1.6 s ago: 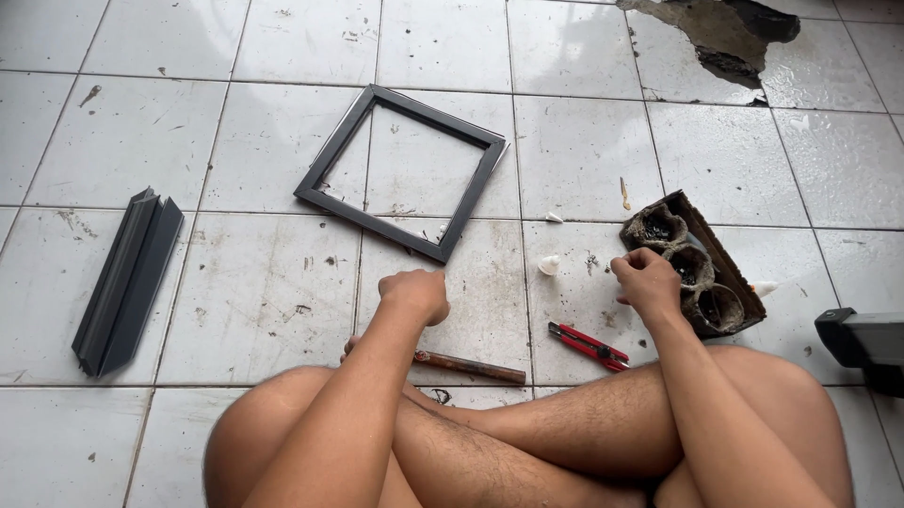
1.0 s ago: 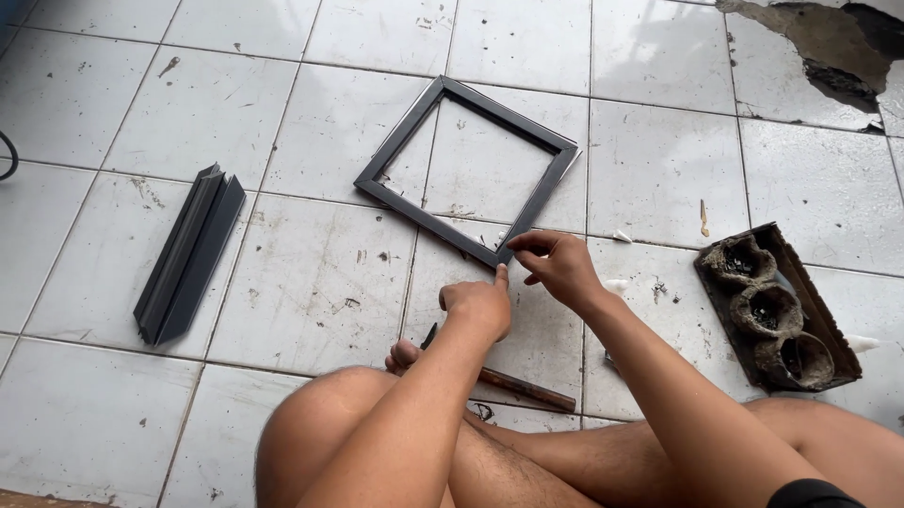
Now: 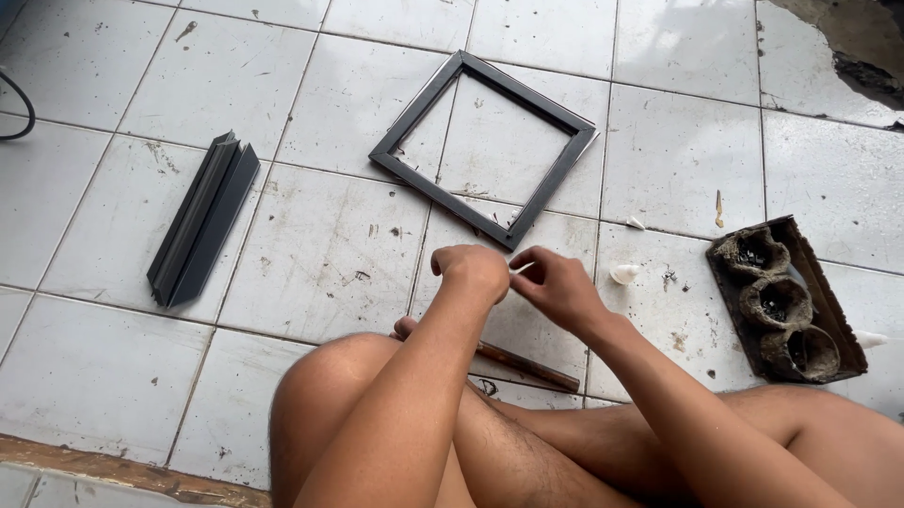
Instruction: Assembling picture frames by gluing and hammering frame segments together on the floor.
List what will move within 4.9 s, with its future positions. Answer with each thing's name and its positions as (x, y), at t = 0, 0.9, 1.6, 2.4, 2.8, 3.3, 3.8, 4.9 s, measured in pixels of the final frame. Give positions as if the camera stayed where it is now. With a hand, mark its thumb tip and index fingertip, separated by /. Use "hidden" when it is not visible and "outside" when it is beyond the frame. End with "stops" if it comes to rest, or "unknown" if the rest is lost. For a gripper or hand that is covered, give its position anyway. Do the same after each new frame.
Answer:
wooden-handled hammer: (497, 354) (553, 277) (547, 281) (544, 275) (548, 273) (549, 274) (548, 277) (547, 345)
left hand: (475, 291)/(477, 271) (492, 293)/(503, 256) (479, 291)/(509, 255) (485, 286)/(500, 255) (482, 289)/(498, 253) (483, 287)/(499, 253) (483, 287)/(500, 253) (523, 277)/(518, 244)
right hand: (510, 281)/(516, 266) (559, 307)/(551, 258) (551, 303)/(536, 261) (547, 300)/(533, 258) (550, 299)/(543, 253) (549, 299)/(540, 253) (544, 300)/(533, 257) (611, 309)/(609, 327)

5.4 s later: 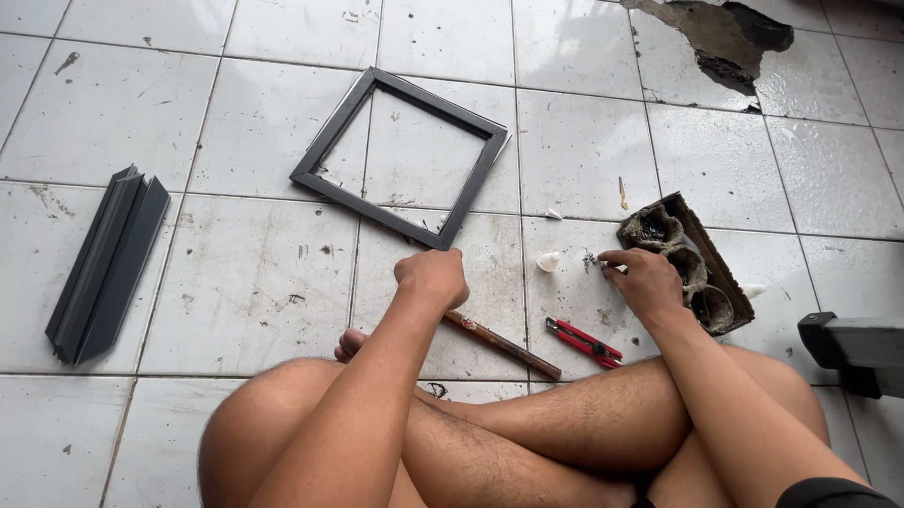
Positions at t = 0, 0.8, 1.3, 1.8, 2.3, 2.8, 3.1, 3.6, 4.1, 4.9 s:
wooden-handled hammer: (483, 333) (483, 333) (483, 333) (483, 333) (483, 333) (504, 275) (482, 273) (480, 275) stops
left hand: (445, 279)/(448, 265) (437, 302)/(438, 261) (433, 299)/(436, 258) (434, 299)/(437, 259) (426, 304)/(431, 261) (424, 297)/(432, 259) (424, 302)/(436, 262) (418, 301)/(437, 265) (416, 301)/(429, 274) (412, 304)/(428, 277)
right hand: (611, 268)/(606, 254) (453, 243)/(446, 231) (446, 241)/(432, 204) (449, 243)/(433, 205) (455, 253)/(459, 239) (502, 286)/(506, 260) (486, 293)/(472, 248) (482, 293)/(464, 255) (477, 295)/(459, 255) (475, 293)/(457, 253)

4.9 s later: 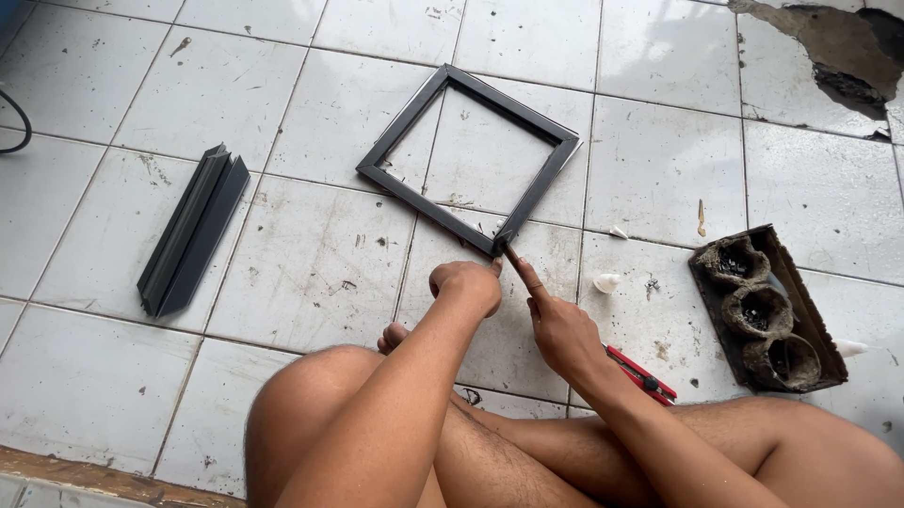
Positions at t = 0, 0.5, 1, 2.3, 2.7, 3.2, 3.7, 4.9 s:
dark square picture frame: (470, 159) (472, 162) (467, 145) (565, 150) (584, 166) (587, 170) (614, 160) (514, 115)
wooden-handled hammer: (535, 286) (541, 314) (501, 360) (531, 359) stops
left hand: (468, 306)/(487, 279) (482, 242)/(494, 232) (522, 196)/(515, 188) (456, 202)/(506, 237) (486, 200)/(516, 243) (491, 222)/(520, 261) (496, 225)/(524, 260) (441, 208)/(469, 220)
right hand: (533, 303)/(520, 259) (530, 320)/(549, 345) (503, 366)/(510, 349) (529, 324)/(533, 331) (671, 229)/(636, 234) (673, 236)/(642, 255) (695, 252)/(652, 266) (663, 271)/(663, 245)

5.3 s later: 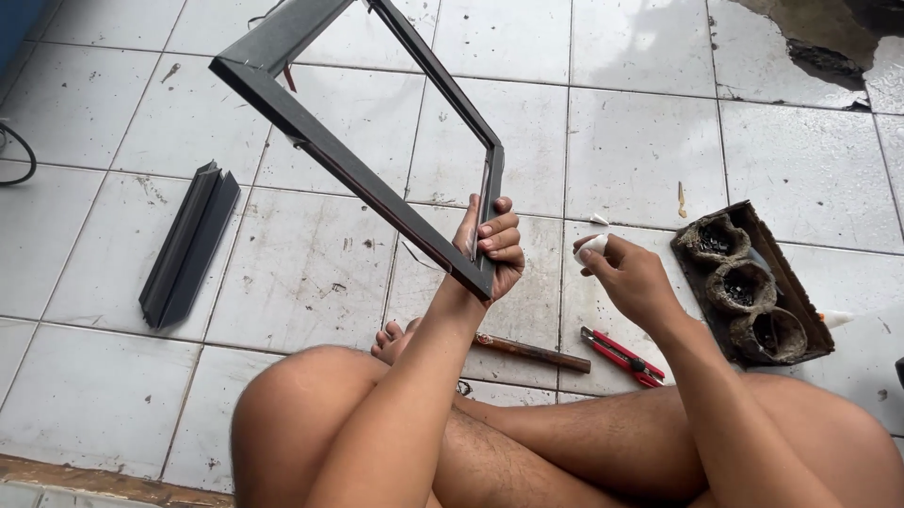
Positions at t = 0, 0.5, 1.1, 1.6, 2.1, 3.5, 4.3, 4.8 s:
dark square picture frame: (381, 127) (381, 147) (379, 152) (378, 152) (379, 124) (559, 172) stops
small white glue bottle: (590, 250) (546, 308) (540, 309) (539, 310) (607, 235) hidden hidden hidden
left hand: (472, 191)/(492, 203) (493, 184)/(510, 196) (492, 183)/(507, 194) (492, 183)/(507, 194) (463, 184)/(488, 200) (475, 216)/(484, 226) stops
right hand: (585, 255)/(581, 251) (541, 332)/(531, 331) (535, 331)/(526, 326) (534, 331)/(528, 330) (599, 241)/(602, 232) (639, 217)/(634, 216) stops

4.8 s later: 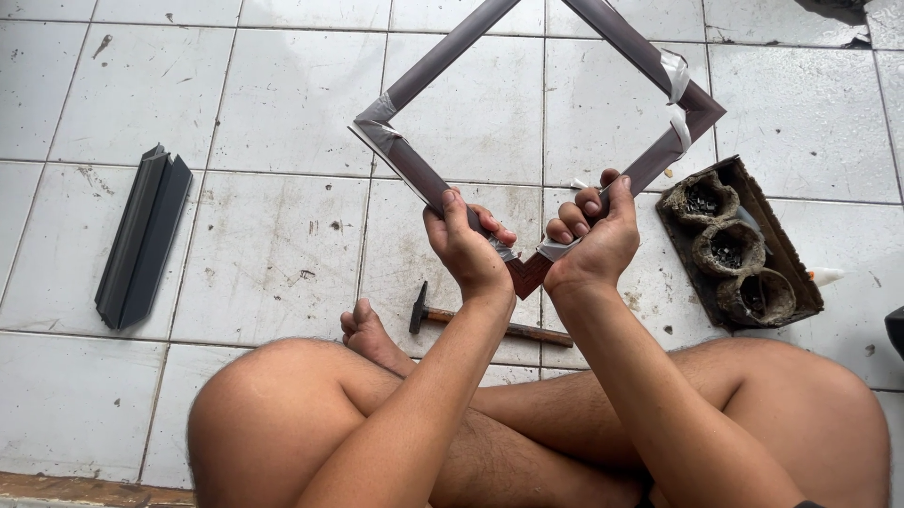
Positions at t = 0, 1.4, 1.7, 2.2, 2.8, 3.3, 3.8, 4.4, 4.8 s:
dark square picture frame: (537, 127) (515, 181) (518, 90) (450, 84) (535, 84) (529, 98) (533, 99) (516, 109) (566, 58)
left hand: (444, 195)/(451, 197) (401, 126)/(418, 174) (331, 106)/(380, 145) (330, 125)/(382, 154) (523, 254)/(519, 255) (509, 244)/(498, 257) (562, 257)/(530, 247) (384, 136)/(418, 151) (482, 177)/(507, 168)
right hand: (628, 181)/(614, 178) (650, 153)/(611, 148) (605, 221)/(571, 198) (540, 229)/(529, 210) (601, 178)/(572, 189) (592, 180)/(568, 193) (594, 178)/(568, 192) (626, 171)/(592, 195) (594, 189)/(554, 163)

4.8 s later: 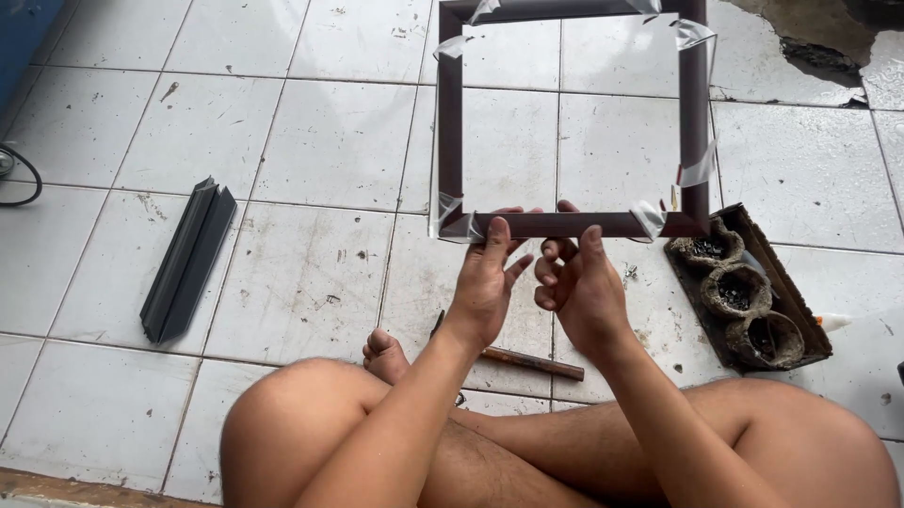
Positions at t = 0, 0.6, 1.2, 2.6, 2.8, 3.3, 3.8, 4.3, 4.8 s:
dark square picture frame: (572, 117) (588, 147) (520, 123) (560, 156) (534, 193) (523, 165) (516, 180) (509, 181) (493, 195)
left hand: (498, 215)/(520, 208) (522, 248)/(514, 245) (467, 203)/(460, 200) (390, 202)/(399, 240) (399, 173)/(451, 198) (403, 179)/(435, 198) (406, 190)/(436, 206) (401, 196)/(431, 210) (396, 217)/(424, 225)
right hand: (598, 227)/(562, 204) (671, 202)/(625, 216) (570, 250)/(558, 283) (652, 244)/(626, 242) (677, 234)/(643, 239) (546, 265)/(519, 265) (550, 260)/(525, 270) (581, 240)/(519, 274) (557, 246)/(519, 286)

